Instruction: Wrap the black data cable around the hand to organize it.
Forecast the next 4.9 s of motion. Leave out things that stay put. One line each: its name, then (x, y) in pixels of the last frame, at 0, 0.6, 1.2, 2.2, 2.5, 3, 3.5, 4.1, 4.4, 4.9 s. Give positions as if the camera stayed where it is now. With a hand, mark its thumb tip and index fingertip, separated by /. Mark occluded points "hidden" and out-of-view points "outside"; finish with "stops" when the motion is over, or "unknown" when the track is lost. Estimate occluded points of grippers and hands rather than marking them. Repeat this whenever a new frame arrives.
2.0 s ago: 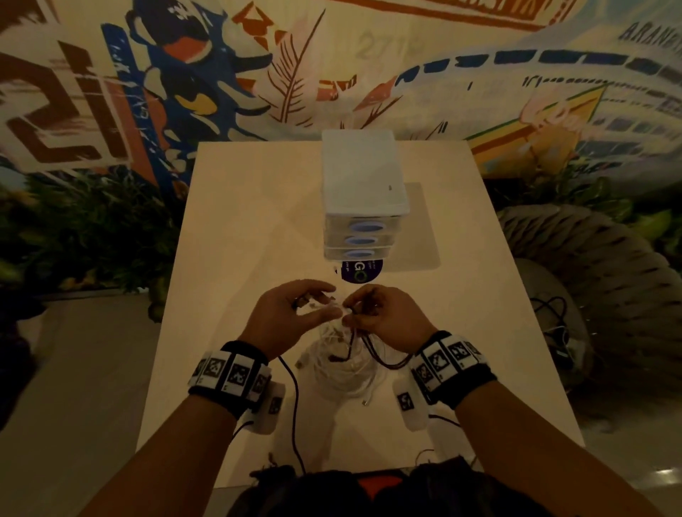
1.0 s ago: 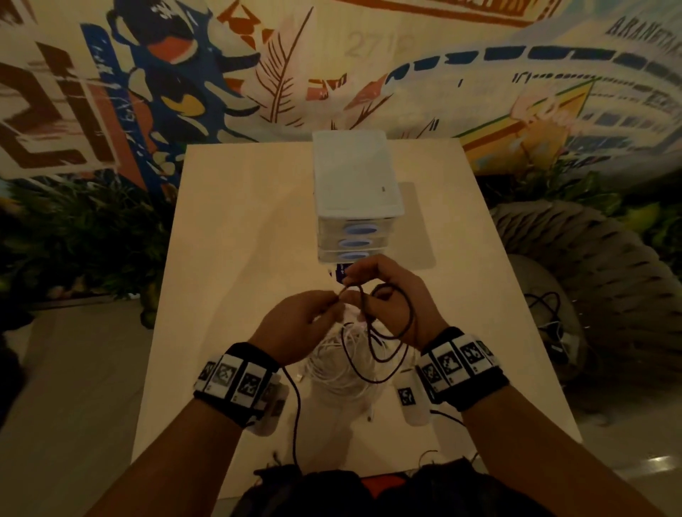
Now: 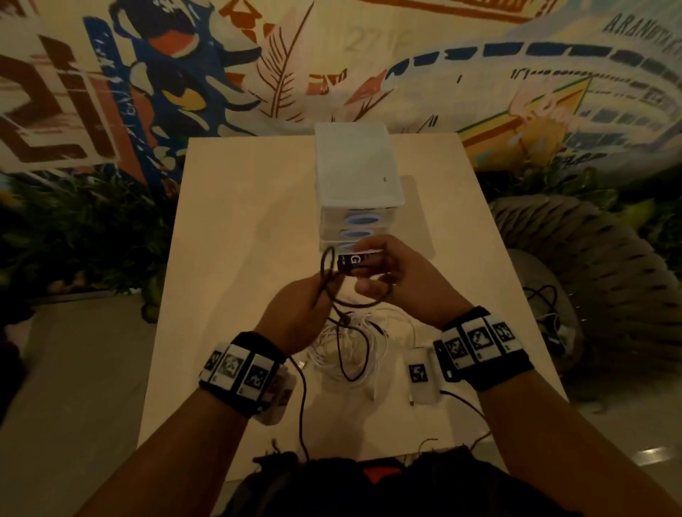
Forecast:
black data cable: (343, 304) (306, 315) (316, 320) (345, 367) (362, 353) (378, 332) (376, 338) (371, 339) (374, 342) (371, 347)
black cable with green-marked plug: (304, 400) (277, 403) (275, 412) (324, 406) (322, 396) (317, 395) (327, 393) (321, 394) (325, 397) (324, 401)
tangled bundle of white cables: (350, 346) (350, 346) (350, 346) (388, 345) (389, 344) (391, 348) (394, 349) (388, 353) stops
left hand: (343, 275)/(343, 286) (275, 275)/(278, 299) (286, 294)/(272, 316) (391, 315)/(394, 292) (387, 310)/(381, 310) (371, 310)/(366, 303) (393, 303)/(389, 303) (377, 292)/(370, 297) (385, 300)/(376, 303) (390, 308)/(385, 304)
right hand: (358, 279)/(356, 256) (379, 319)/(381, 325) (383, 318)/(388, 316) (390, 306)/(403, 306) (411, 313)/(418, 310) (446, 321)/(444, 311) (429, 325)/(416, 319) (439, 347)/(432, 343) (427, 319)/(432, 338) (403, 311)/(397, 321)

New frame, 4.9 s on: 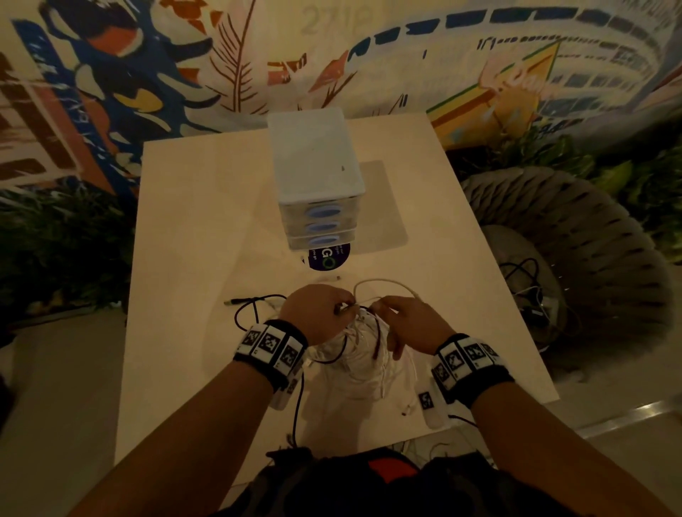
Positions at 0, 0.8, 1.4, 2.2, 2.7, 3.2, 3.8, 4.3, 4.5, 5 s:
black data cable: (343, 343) (341, 346) (352, 322) (360, 280) (369, 300) (348, 275) (368, 224) (322, 279) (319, 278) (370, 247)
tangled bundle of white cables: (362, 346) (366, 349) (360, 351) (356, 350) (354, 341) (352, 348) (349, 339) (345, 347) (338, 348) (348, 345)
left hand: (358, 301)/(355, 297) (363, 306)/(365, 301) (328, 299)/(336, 300) (375, 296)/(370, 293) (343, 288)/(348, 297) (348, 290)/(344, 295) (325, 298)/(321, 304) (333, 300)/(326, 303) (336, 298)/(327, 298) (333, 316)/(333, 306)
right hand: (372, 303)/(368, 313) (378, 308)/(379, 315) (436, 297)/(433, 302) (366, 233)/(372, 244) (421, 272)/(418, 268) (350, 275)/(367, 285) (478, 141)/(475, 175) (326, 295)/(343, 294) (330, 294)/(327, 284) (371, 249)/(378, 256)

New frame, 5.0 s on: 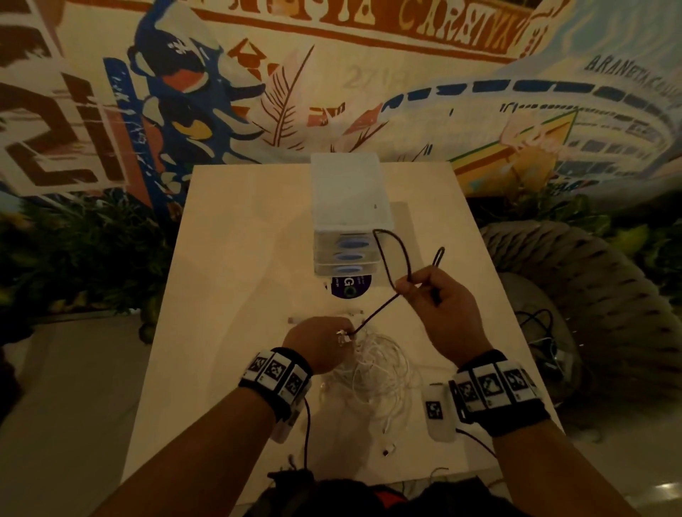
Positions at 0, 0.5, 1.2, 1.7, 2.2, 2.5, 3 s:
black data cable: (396, 279) (431, 244) (359, 287) (361, 331) (352, 354) (359, 348) (341, 346)
black cable with green-marked plug: (308, 429) (305, 421) (300, 401) (296, 367) (284, 316) (290, 307) (300, 353)
left hand: (354, 341)/(354, 333) (338, 316)/(344, 317) (296, 292)/(326, 283) (296, 250)/(311, 264) (266, 196)/(290, 202) (256, 164)/(292, 176) (247, 118)/(258, 179)
right hand: (400, 281)/(406, 288) (441, 249)/(436, 266) (365, 329)/(367, 337) (391, 355)/(389, 362) (381, 386)/(382, 392) (389, 382)/(391, 390) (421, 387)/(428, 352)

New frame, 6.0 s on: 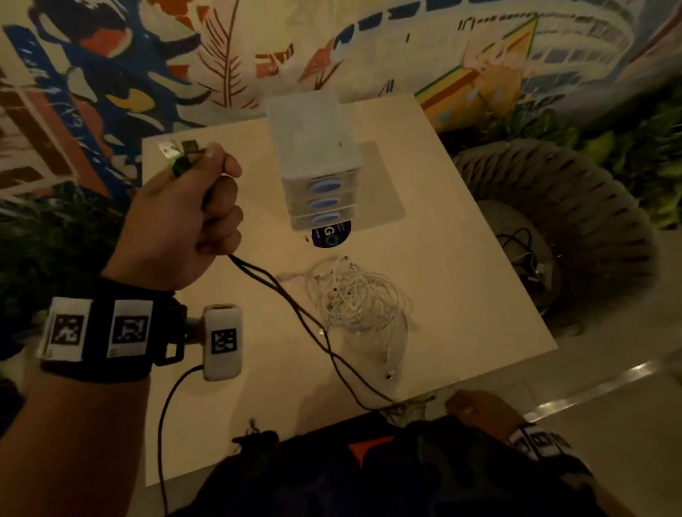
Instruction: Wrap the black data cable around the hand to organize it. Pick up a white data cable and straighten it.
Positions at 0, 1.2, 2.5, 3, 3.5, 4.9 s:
black data cable: (298, 309) (245, 345) (280, 348) (280, 348) (282, 353) (281, 358)
black cable with green-marked plug: (328, 346) (261, 375) (275, 349) (273, 350) (289, 394) (293, 405)
white data cable: hidden (290, 270) (302, 283) (303, 287) (303, 282) (307, 272)
left hand: (217, 148)/(234, 176) (219, 265)/(234, 278) (274, 266)/(283, 274) (264, 269)/(279, 277) (305, 265)/(293, 283) (295, 283)/(301, 291)
right hand: (436, 418)/(438, 417) (290, 268)/(300, 262) (321, 278)/(321, 275) (326, 289)/(325, 289) (307, 281)/(307, 280) (346, 261)/(341, 272)

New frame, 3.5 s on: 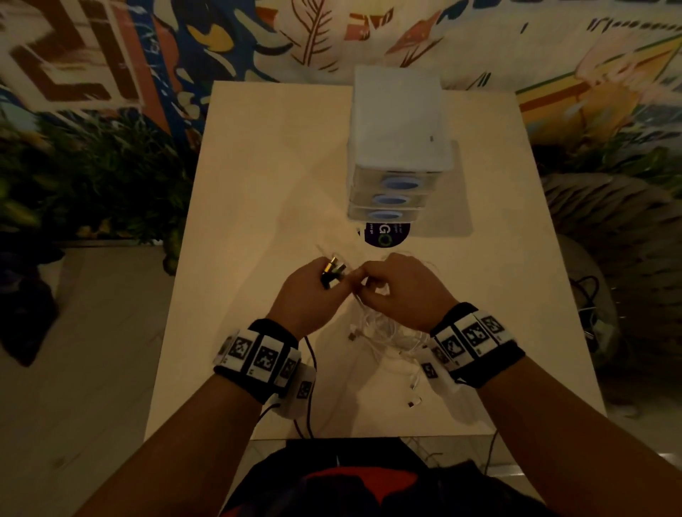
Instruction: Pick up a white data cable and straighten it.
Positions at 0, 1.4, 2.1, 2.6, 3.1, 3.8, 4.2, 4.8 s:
black data cable: (311, 357) (307, 360) (302, 359) (290, 349) (317, 346) (310, 334) (297, 320) (289, 307)
black cable with green-marked plug: (309, 405) (308, 414) (307, 413) (277, 349) (307, 351) (300, 335) (288, 323) (280, 310)
white data cable: (352, 286) (356, 274) (346, 284) (334, 274) (365, 251) (365, 255) (345, 245) (338, 245)
tangled bundle of white cables: (389, 325) (401, 323) (393, 316) (399, 323) (403, 320) (401, 317) (416, 323) (416, 323)
left hand: (359, 269)/(340, 283) (341, 282)/(345, 293) (327, 275)/(332, 286) (309, 262)/(309, 272) (368, 269)/(364, 250) (346, 237)/(343, 239) (301, 207)/(304, 212) (269, 179)/(272, 190)
right hand: (356, 286)/(355, 284) (402, 272)/(392, 283) (385, 321)/(386, 315) (392, 280)/(392, 282) (387, 254)/(380, 254) (397, 258)/(397, 281) (420, 254)/(406, 266) (433, 270)/(440, 268)

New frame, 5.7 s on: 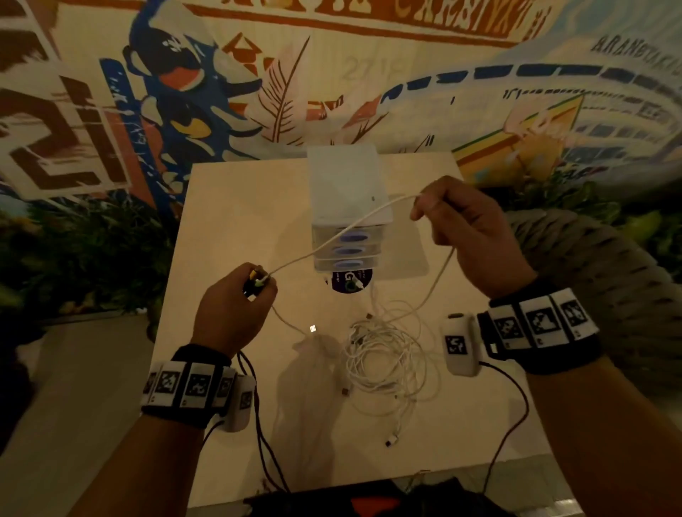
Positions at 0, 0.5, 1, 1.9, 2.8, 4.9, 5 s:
black data cable: (252, 373) (260, 429) (273, 348) (321, 384) (312, 353) (320, 375) (330, 379)
black cable with green-marked plug: (243, 368) (257, 445) (267, 348) (310, 436) (298, 359) (314, 399) (321, 396)
white data cable: (357, 226) (400, 269) (332, 301) (371, 290) (355, 304) (328, 333) (333, 336)
left hand: (271, 280)/(267, 287) (271, 277)/(270, 291) (284, 268)/(296, 264) (385, 322)/(382, 313) (284, 219)/(305, 249) (345, 255)/(355, 244) (355, 254)/(378, 246)
right hand: (426, 198)/(419, 216) (538, 259)/(521, 261) (497, 437)/(491, 452) (380, 282)/(368, 294) (375, 317)/(392, 340) (524, 466)/(493, 436) (457, 388)/(447, 356)

